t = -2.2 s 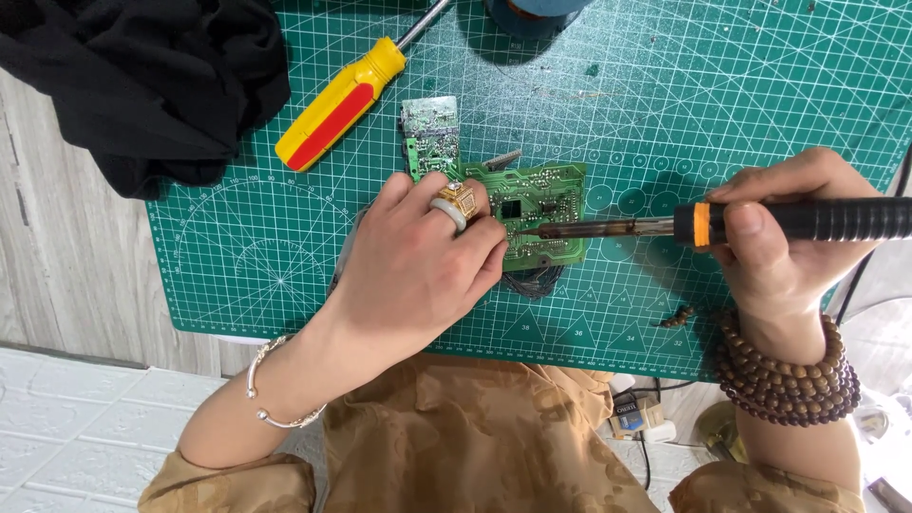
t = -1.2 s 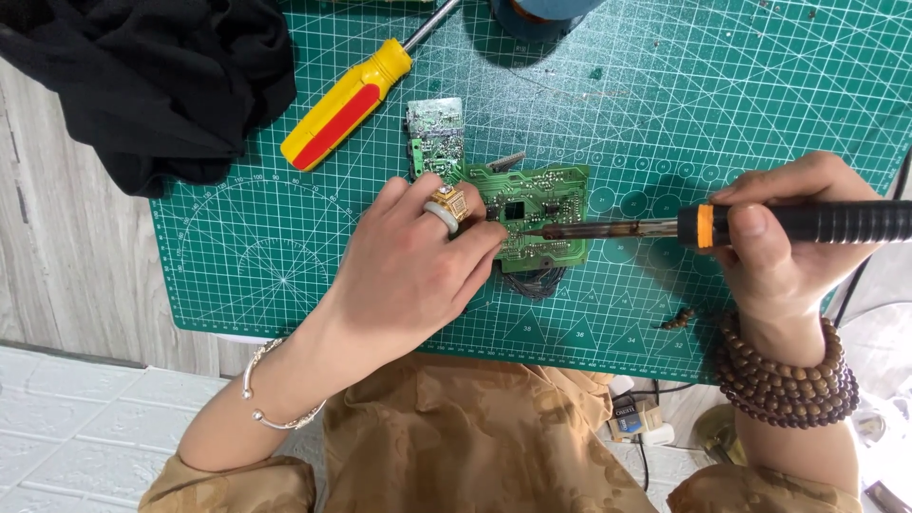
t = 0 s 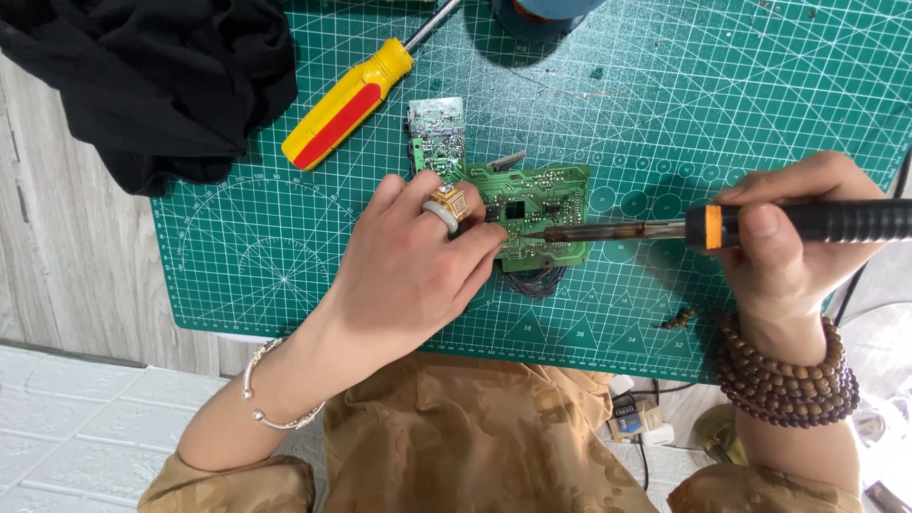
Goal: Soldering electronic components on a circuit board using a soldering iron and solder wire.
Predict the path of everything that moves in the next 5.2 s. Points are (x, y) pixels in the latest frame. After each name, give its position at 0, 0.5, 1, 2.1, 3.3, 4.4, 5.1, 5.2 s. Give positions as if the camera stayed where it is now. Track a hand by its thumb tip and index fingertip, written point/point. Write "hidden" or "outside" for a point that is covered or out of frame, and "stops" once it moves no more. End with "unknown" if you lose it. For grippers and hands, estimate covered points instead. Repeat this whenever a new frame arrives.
black and orange soldering iron: (742, 225) (751, 220) (751, 219) (763, 219) (766, 216) (834, 195) outside outside
small L-shaped green circuit board: (502, 205) (506, 201) (516, 200) (526, 206) (536, 206) (531, 214) (509, 286) (509, 286)
left hand: (492, 240)/(494, 232) (492, 239)/(493, 234) (495, 240)/(498, 227) (496, 254)/(496, 252) (501, 234)/(493, 233) (482, 246)/(475, 240) (434, 232)/(423, 235) (431, 233)/(425, 227)
right hand: (750, 209)/(754, 200) (764, 201)/(760, 194) (763, 200)/(761, 191) (774, 200)/(769, 193) (774, 199)/(771, 192) (869, 177)/(851, 163) outside outside

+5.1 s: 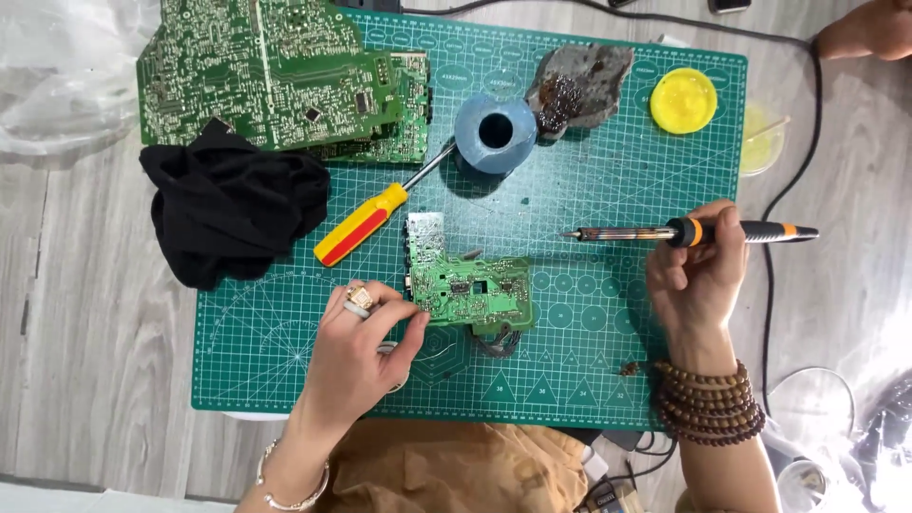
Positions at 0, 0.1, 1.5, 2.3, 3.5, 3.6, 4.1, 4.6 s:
black and orange soldering iron: (712, 231) (712, 226) (779, 153) (798, 151) (737, 144) (736, 144) (727, 139) (723, 139)
left hand: (425, 318)/(417, 320) (423, 319)/(419, 314) (412, 310)/(411, 297) (410, 303)/(411, 293) (422, 310)/(424, 297) (425, 311)/(424, 297) (433, 316)/(433, 302) (428, 312)/(434, 303)
right hand: (736, 216)/(703, 225) (753, 212)/(717, 220) (800, 145)/(791, 154) (810, 142)/(804, 146) (778, 140)/(745, 154) (771, 137)/(738, 142) (751, 136)/(718, 134) (744, 150)/(704, 155)

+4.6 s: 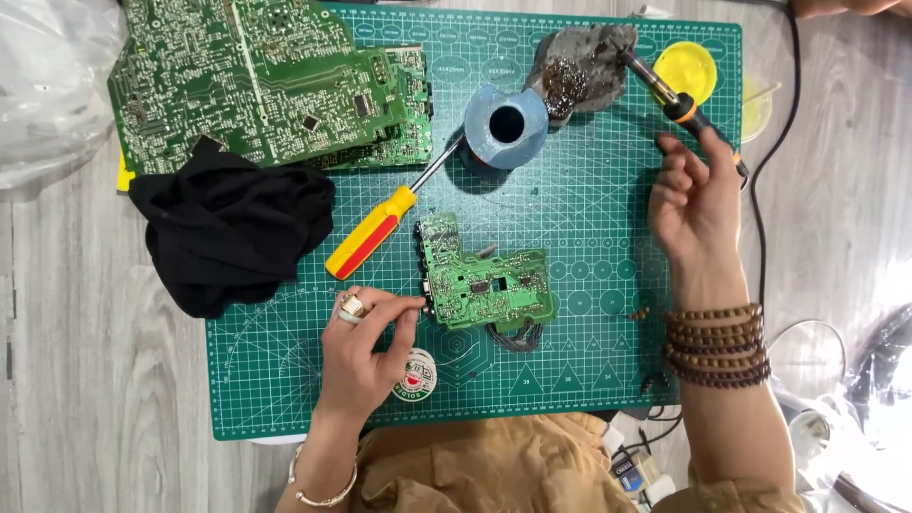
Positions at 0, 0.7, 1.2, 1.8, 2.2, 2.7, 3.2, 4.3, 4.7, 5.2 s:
black and orange soldering iron: (693, 121) (668, 142) stops
small L-shaped green circuit board: (483, 284) (469, 288) (466, 289) (466, 291) (462, 296) (455, 305) (471, 333) (535, 378) (519, 380) (510, 363)
left hand: (417, 314)/(422, 304) (438, 340)/(442, 335) (443, 344)/(449, 337) (443, 344)/(449, 338) (416, 324)/(410, 319) (423, 328)/(407, 327) (415, 351)/(407, 336) (491, 340)/(508, 321) (484, 323)/(507, 318) (506, 371)/(508, 298)
right hand: (711, 130)/(673, 136) (503, 343)/(496, 330) (493, 344)/(480, 332) (495, 342)/(481, 331) (548, 298)/(546, 280) (525, 298)/(531, 288) (551, 354)/(559, 347) (619, 353)/(601, 304) (556, 385)/(573, 297) (554, 364)/(570, 299)

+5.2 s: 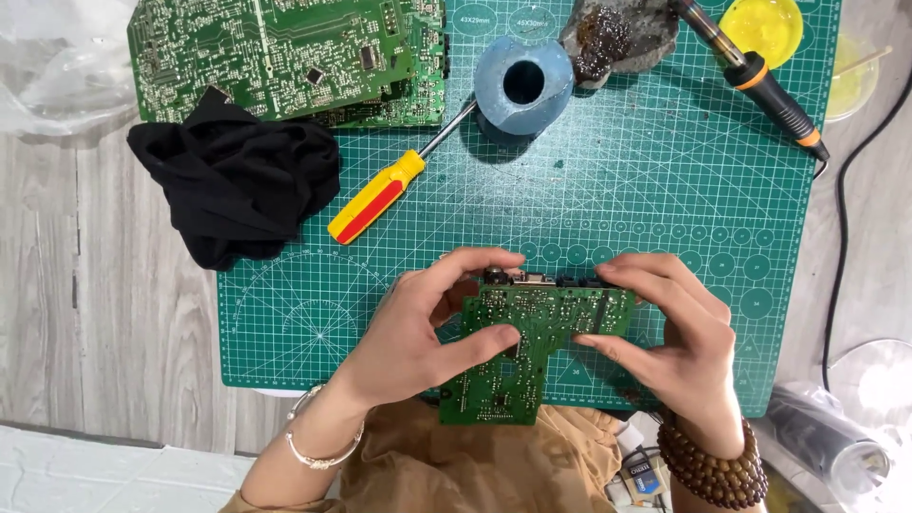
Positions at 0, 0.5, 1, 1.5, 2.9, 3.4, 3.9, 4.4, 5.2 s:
black and orange soldering iron: (758, 86) (758, 86) (758, 86) (758, 86) (706, 248) (713, 279) (713, 277) (717, 264) (712, 241)
small L-shaped green circuit board: (519, 335) (525, 332) (599, 283) (537, 284) stops
small solder wire spool: (415, 341) (415, 341) (415, 341) hidden (439, 274) (451, 277) (452, 279) (453, 275) (449, 270)
left hand: (514, 343)/(525, 266) (506, 306)/(525, 268) (437, 354)/(407, 290) (419, 352)/(421, 338) (475, 259)/(485, 252) (482, 257)/(492, 251) stops
right hand: (575, 341)/(601, 273) (578, 337)/(601, 265) (656, 289)/(675, 214) (597, 270)/(624, 192) (773, 230)/(745, 234) (794, 279)/(774, 272) (794, 270)/(769, 270) (802, 256)/(768, 251) (785, 216)/(764, 223)

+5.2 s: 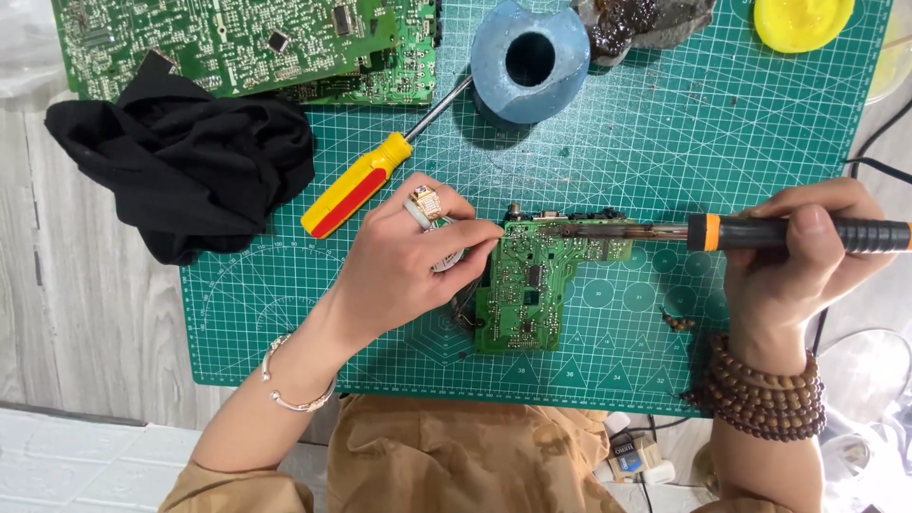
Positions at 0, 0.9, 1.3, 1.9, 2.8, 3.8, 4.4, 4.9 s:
black and orange soldering iron: (735, 232) (847, 163) (790, 126) (845, 195) (741, 229) stops
right hand: (819, 207)/(792, 212) (911, 176)/(884, 158) (817, 145)/(831, 130) outside/(879, 195) (830, 203)/(796, 208) (821, 199)/(791, 210) stops

